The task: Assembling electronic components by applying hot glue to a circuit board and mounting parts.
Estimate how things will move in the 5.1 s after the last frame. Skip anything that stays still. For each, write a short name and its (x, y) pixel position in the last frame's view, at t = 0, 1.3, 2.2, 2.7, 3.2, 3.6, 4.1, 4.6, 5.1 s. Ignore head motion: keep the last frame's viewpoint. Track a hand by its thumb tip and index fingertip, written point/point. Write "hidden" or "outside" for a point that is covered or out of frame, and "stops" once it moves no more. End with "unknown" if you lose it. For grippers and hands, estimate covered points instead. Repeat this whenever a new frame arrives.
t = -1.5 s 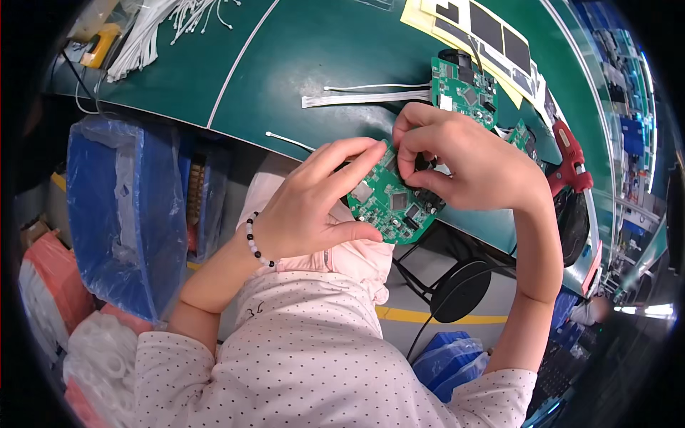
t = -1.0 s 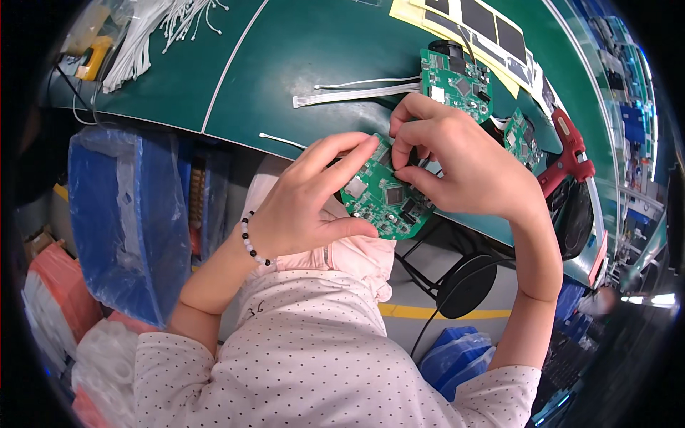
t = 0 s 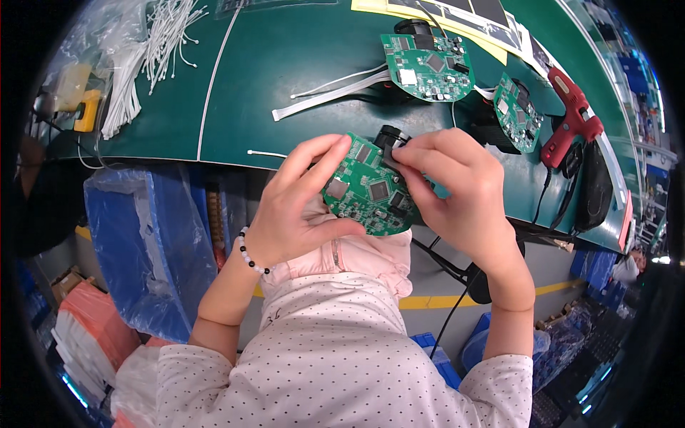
green circuit board assembly with lens: (370, 186) (367, 181) (370, 187) (367, 190) (367, 189) (368, 185) (374, 183) (365, 161) (369, 157)
left hand: (362, 232)/(351, 138) (364, 234)/(354, 141) (363, 235)/(352, 141) (361, 239)/(350, 142) (359, 234)/(348, 144) (355, 230)/(345, 142) (365, 236)/(341, 128) (367, 216)/(327, 111) (360, 186)/(338, 105)
right hand: (409, 172)/(405, 155) (384, 219)/(391, 172) (373, 215)/(391, 164) (379, 198)/(399, 154) (372, 200)/(386, 152) (370, 212)/(391, 160) (367, 233)/(437, 190) (415, 214)/(454, 161) (560, 119)/(566, 118)

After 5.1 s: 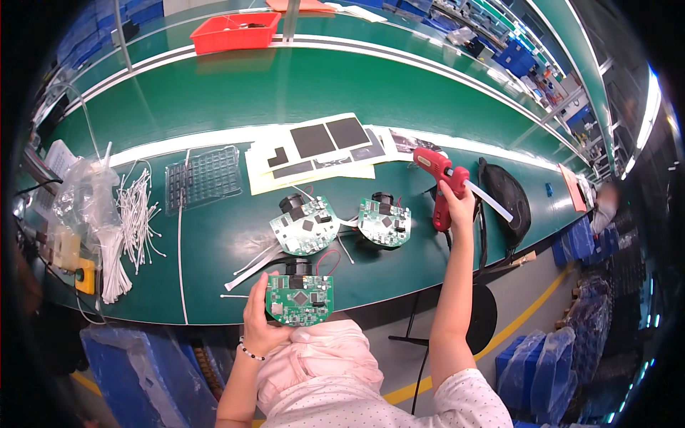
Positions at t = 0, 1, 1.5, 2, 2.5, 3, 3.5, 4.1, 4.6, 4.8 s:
green circuit board assembly with lens: (299, 296) (296, 297) (308, 291) (310, 293) (311, 295) (311, 295) (306, 294) (313, 294) stops
red hot glue gun: (445, 180) (495, 221) (422, 279) (408, 274) (433, 287) (430, 284) (401, 279) (355, 254) (346, 257) (347, 257)
left hand: (301, 317)/(264, 271) (300, 318)/(259, 262) (308, 314)/(288, 273) (299, 316)/(298, 266) (279, 333)/(258, 259) (332, 336)/(313, 280) (337, 333)/(251, 276) (323, 317)/(248, 273) stops
right hand: (441, 184)/(448, 177) (487, 255)/(476, 221) (439, 319)/(418, 297) (433, 318)/(410, 297) (450, 326)/(429, 310) (443, 324)/(424, 306) (433, 315)/(405, 299) (380, 286)/(359, 277) (363, 289)/(351, 280) (362, 289)/(355, 279)

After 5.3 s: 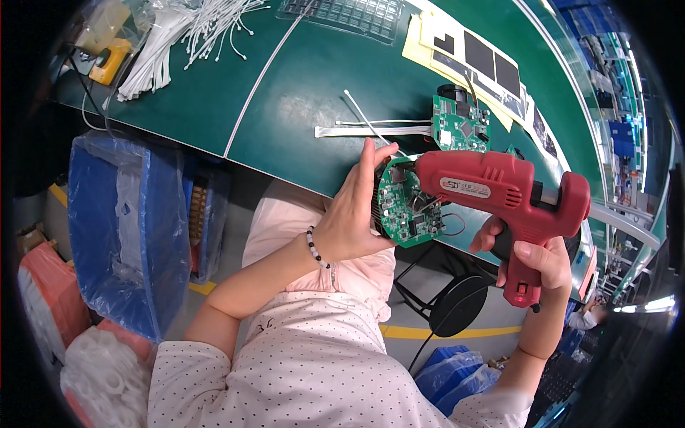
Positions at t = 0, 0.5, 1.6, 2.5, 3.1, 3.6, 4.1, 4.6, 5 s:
red hot glue gun: (508, 198) (512, 199) hidden (518, 210) (516, 211) (515, 209) (510, 211) stops

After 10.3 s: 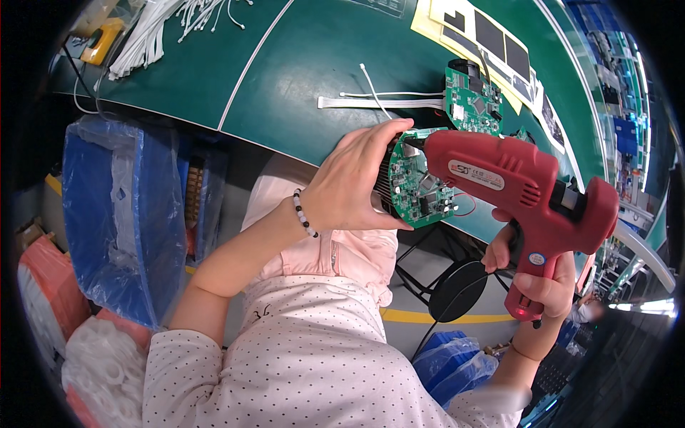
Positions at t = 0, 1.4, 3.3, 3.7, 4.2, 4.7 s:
red hot glue gun: (519, 188) (518, 187) (526, 191) (525, 187) (527, 192) (537, 199)
right hand: (521, 291)/(498, 207) (521, 286)/(504, 205) (526, 283)/(509, 205) (524, 276)/(510, 200) (524, 283)/(511, 204) (531, 287)/(515, 212)

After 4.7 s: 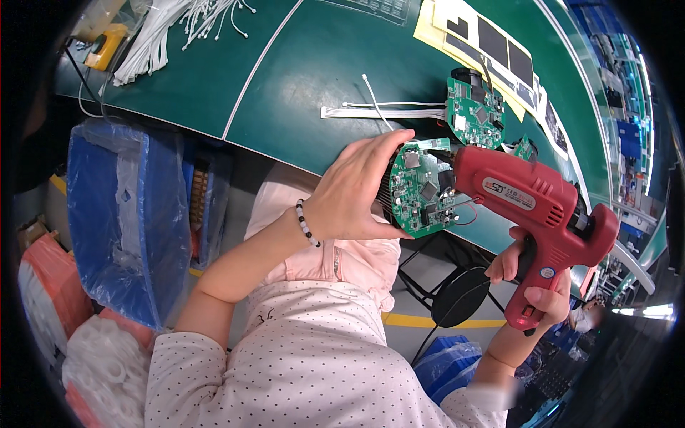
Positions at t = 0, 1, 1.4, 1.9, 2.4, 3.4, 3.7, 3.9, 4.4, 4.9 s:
green circuit board assembly with lens: (422, 189) (414, 186) (411, 179) (402, 174) hidden outside stops
red hot glue gun: (537, 210) (562, 221) (535, 193) (613, 274) (563, 294) (536, 294) (530, 311) (531, 302) (549, 276) (542, 270)
green circuit board assembly with lens: (475, 109) (475, 109) (475, 109) (475, 109) (475, 109) (475, 109) (475, 109) (475, 109) (472, 113) (457, 148)
yellow sheet with black foam pads: (491, 42) (491, 42) (491, 42) (491, 42) (491, 42) (495, 48) (484, 60) (493, 54) stops
left hand: (406, 229)/(414, 133) (399, 227)/(404, 125) (402, 225)/(407, 130) (388, 221)/(390, 131) unknown
right hand: (530, 297)/(515, 222) (555, 294)/(550, 236) (547, 266)/(520, 201) (596, 312)/(620, 264) (544, 321)/(563, 289) (523, 320)/(536, 288) (515, 334)/(529, 303) (517, 328)/(532, 299) (527, 314)/(545, 273) (519, 313)/(534, 267)

